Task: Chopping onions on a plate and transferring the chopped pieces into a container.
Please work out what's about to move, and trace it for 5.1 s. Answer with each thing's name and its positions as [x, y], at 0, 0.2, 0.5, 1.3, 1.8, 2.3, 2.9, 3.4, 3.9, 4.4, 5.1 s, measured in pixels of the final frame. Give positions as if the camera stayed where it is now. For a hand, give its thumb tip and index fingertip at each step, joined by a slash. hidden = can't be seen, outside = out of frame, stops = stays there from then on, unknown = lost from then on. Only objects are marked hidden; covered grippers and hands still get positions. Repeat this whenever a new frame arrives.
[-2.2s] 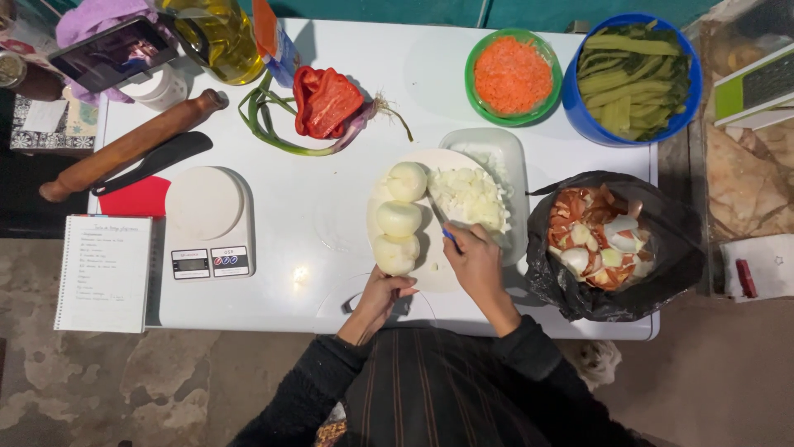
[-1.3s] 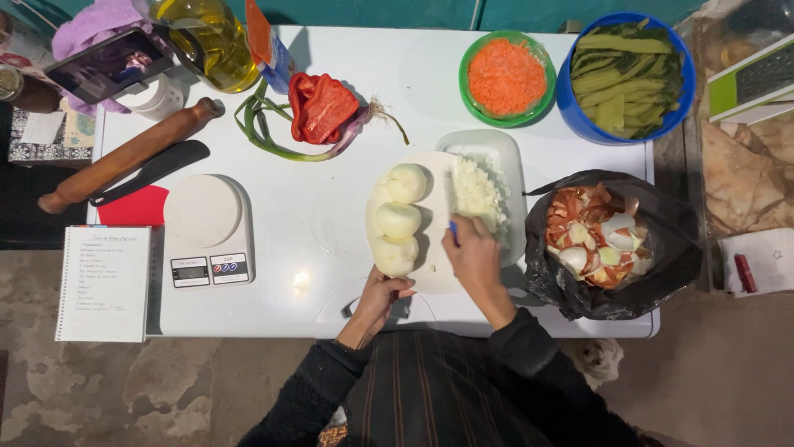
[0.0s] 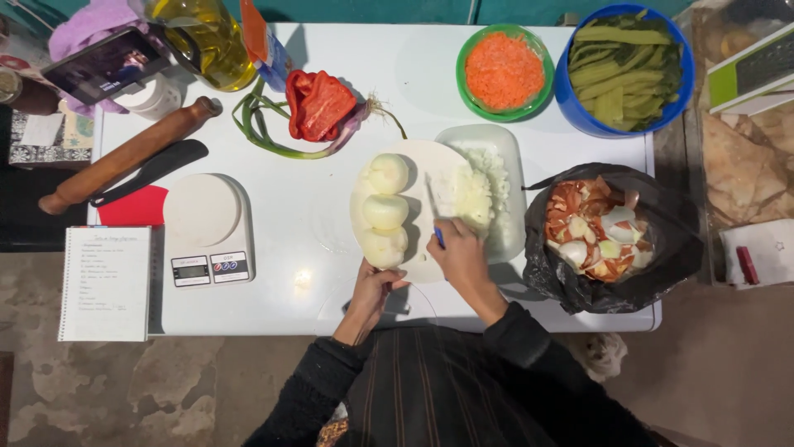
blue-handled knife: [435, 221] [457, 216] [453, 236] [468, 264] [477, 226] [466, 217] [474, 224] [482, 232] [499, 224] [503, 209] [505, 188]
pile of chopped onion: [471, 196] [470, 189] [469, 195] [468, 183] [474, 185] [484, 178] stops
round peeled onion: [387, 174] [384, 175] [385, 170] [378, 170] [384, 179] [383, 178] [378, 180] [375, 179] [381, 180] [375, 184] [378, 188]
smooth peeled onion: [386, 211] [384, 211] [386, 208] [409, 206] [414, 216] [414, 218] [410, 217] [407, 216] [412, 218] [408, 222] [409, 227]
right hand: [435, 235]/[439, 222] [456, 228]/[458, 216] [450, 255]/[451, 239] [482, 277]/[476, 259] [481, 237]/[481, 221] [464, 239]/[464, 225] [479, 232]/[480, 219] [478, 247]/[481, 232] [504, 243]/[501, 226] [512, 218]/[509, 201] [503, 204]/[505, 185]

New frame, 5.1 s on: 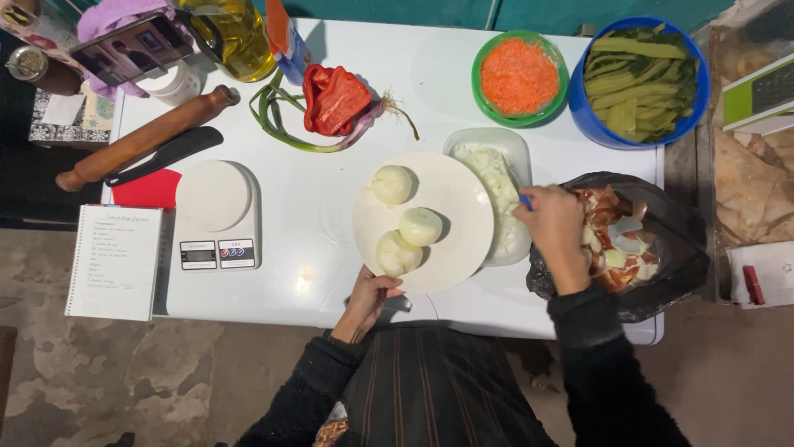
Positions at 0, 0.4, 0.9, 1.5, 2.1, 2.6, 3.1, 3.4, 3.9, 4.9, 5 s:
white round plate: [423, 222] [385, 222] [361, 230] [356, 218] [354, 209] stops
blue-handled knife: [519, 194] [518, 210] [503, 224] [509, 217] [509, 216] [520, 207] [429, 210] [389, 233] [408, 235] [427, 215] [426, 215]
round peeled onion: [393, 185] [346, 190] [323, 202] [323, 185] [328, 173] stops
lumpy peeled onion: [399, 253] [365, 256] [344, 261] [332, 245] [326, 232] [323, 229] stops
smooth peeled onion: [421, 226] [381, 226] [357, 233] [349, 219] [345, 212] [342, 210] [342, 210] [342, 210] [350, 210] [362, 205] [362, 203]
left hand: [397, 281]/[396, 254] [368, 284]/[364, 258] [349, 286]/[344, 263] [336, 270]/[334, 249] [331, 255]/[310, 242] [318, 256]/[292, 232] [327, 251]/[307, 227] [330, 244]/[308, 216] [368, 225]/[338, 194] [341, 209]/[386, 200] [343, 207]/[385, 197]
right hand: [515, 210]/[518, 191] [511, 221]/[517, 206] [501, 234]/[509, 222] [507, 228]/[514, 217] [504, 232]/[510, 222] [512, 226]/[518, 216] [438, 225]/[436, 212] [398, 248]/[399, 237] [415, 248]/[416, 236] [435, 229]/[432, 218] [435, 229]/[432, 219]

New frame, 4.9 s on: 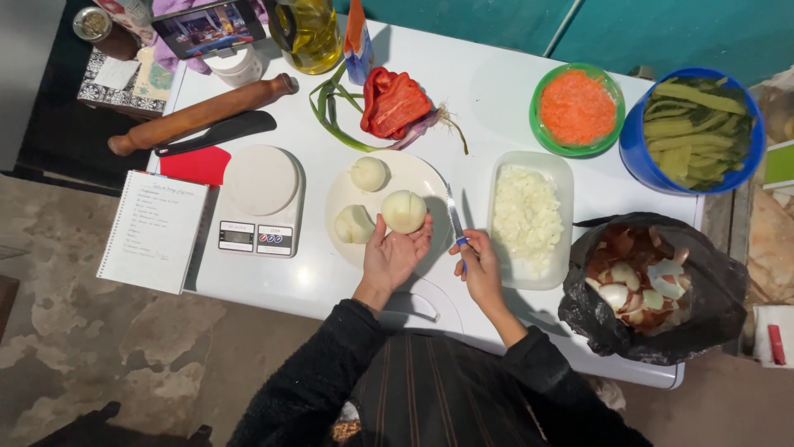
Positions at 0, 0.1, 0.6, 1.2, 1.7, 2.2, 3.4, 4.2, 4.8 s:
blue-handled knife: [458, 230] [457, 229] [443, 231] [438, 237] [427, 226] [419, 228] [470, 250] [706, 313] [740, 323]
smooth peeled onion: [403, 211] [403, 209] [409, 218] [414, 221] [408, 218] [406, 220] [442, 252] [682, 297] [690, 287]
peeled onion half: hidden hidden hidden hidden hidden [421, 213] [431, 184] stops
left hand: [378, 212]/[423, 209] [379, 210]/[422, 206] [402, 223]/[400, 210] [415, 250]/[420, 202] [407, 234]/[394, 210] [407, 233]/[395, 210] [449, 275]/[444, 229] [668, 323]/[668, 277] [654, 304]/[679, 266]
right hand: [465, 245]/[462, 234] [465, 244]/[462, 234] [450, 244]/[447, 237] [444, 253]/[444, 243] [432, 245]/[441, 241] [423, 240]/[432, 240] [474, 269]/[463, 261] [669, 329]/[706, 318] [702, 308]/[721, 328]

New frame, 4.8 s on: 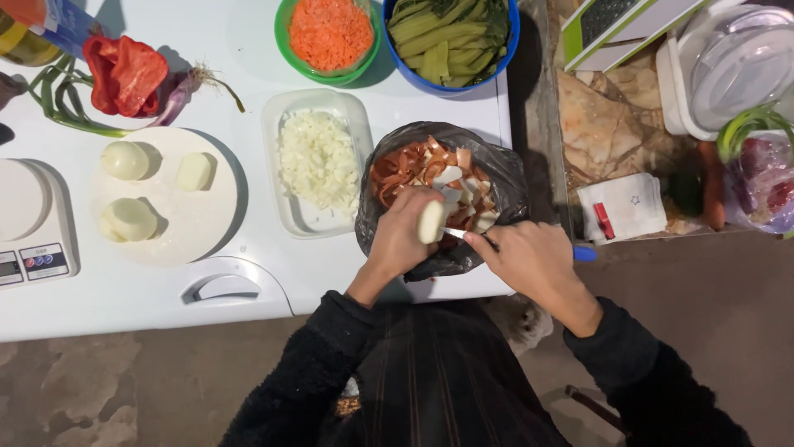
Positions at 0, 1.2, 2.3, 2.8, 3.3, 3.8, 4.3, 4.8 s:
blue-handled knife: [509, 243] [514, 231] [485, 234] [473, 238] [474, 231] [480, 231] [495, 241] [472, 208]
smooth peeled onion: [431, 221] [437, 210] [420, 211] [424, 210] [420, 212] [418, 212] [422, 212] [432, 200]
left hand: [438, 243]/[441, 198] [431, 223]/[452, 203] [433, 219]/[420, 195] [431, 219]/[416, 189] [428, 221]/[416, 189] [425, 222]/[415, 191] [432, 220]/[416, 192] [436, 228]/[429, 173]
right hand: [467, 237]/[500, 252] [465, 224]/[495, 238] [481, 246]/[471, 203] [466, 237]/[472, 236] [457, 229]/[465, 229] [464, 224]/[473, 227] [468, 229]/[483, 242] [460, 206]/[458, 204]

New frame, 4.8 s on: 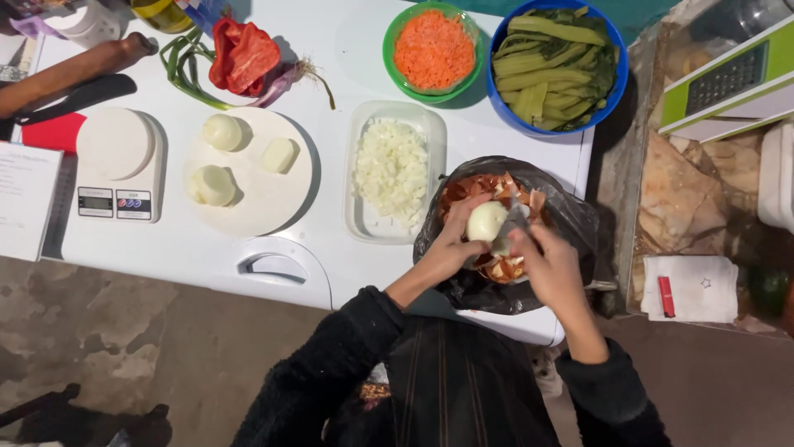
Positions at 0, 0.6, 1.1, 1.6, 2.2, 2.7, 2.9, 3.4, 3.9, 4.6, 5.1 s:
blue-handled knife: [527, 238] [535, 229] [529, 228] [524, 221] [526, 228] [531, 231] [537, 226] [512, 195] [523, 223] [512, 249] [525, 224]
smooth peeled onion: [486, 222] [484, 215] [491, 220] [493, 225] [489, 225] [482, 219] [474, 213] [481, 223] [479, 220] [468, 224] [444, 215]
left hand: [484, 250]/[489, 197] [482, 237]/[481, 187] [488, 239]/[488, 193] [488, 242]/[489, 197] [485, 243]/[485, 199] [478, 239]/[477, 192] [462, 229]/[464, 184] [471, 245]/[475, 195] [477, 243]/[479, 195] [464, 246]/[469, 195] [443, 239]/[447, 188]
right hand: [516, 235]/[512, 232] [517, 206]/[504, 211] [499, 214]/[500, 221] [499, 213]/[496, 221] [503, 221]/[500, 225] [495, 219]/[494, 220] [510, 220]/[509, 219] [470, 218]/[499, 205] [531, 216]/[520, 216] [473, 245]/[476, 203] [511, 227]/[524, 201]

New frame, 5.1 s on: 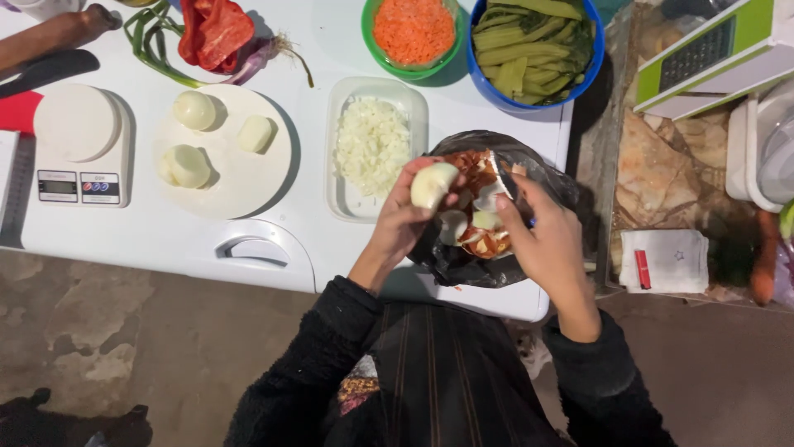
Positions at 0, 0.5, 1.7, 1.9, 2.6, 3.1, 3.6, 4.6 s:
blue-handled knife: [512, 199] [537, 220] [536, 225] [540, 228] [553, 238] [542, 241] [568, 242] [486, 203]
smooth peeled onion: [433, 185] hidden [244, 176] stops
peeled onion half: [256, 134] [256, 134] [477, 185] [479, 187] [520, 221] [516, 230] [488, 214] [330, 181]
left hand: [431, 216]/[434, 164] [260, 195]/[234, 172] [450, 167]/[483, 174] [451, 170]/[482, 176] [513, 259]/[521, 192] [515, 262]/[521, 198] [468, 241]/[498, 190] [323, 188]/[380, 184]
right hand: [498, 201]/[511, 176] [523, 229]/[539, 215] [534, 231]/[534, 200] [533, 234]/[535, 203] [537, 218]/[522, 196] [533, 217]/[512, 216] [541, 223]/[522, 212] [460, 204]/[479, 198]

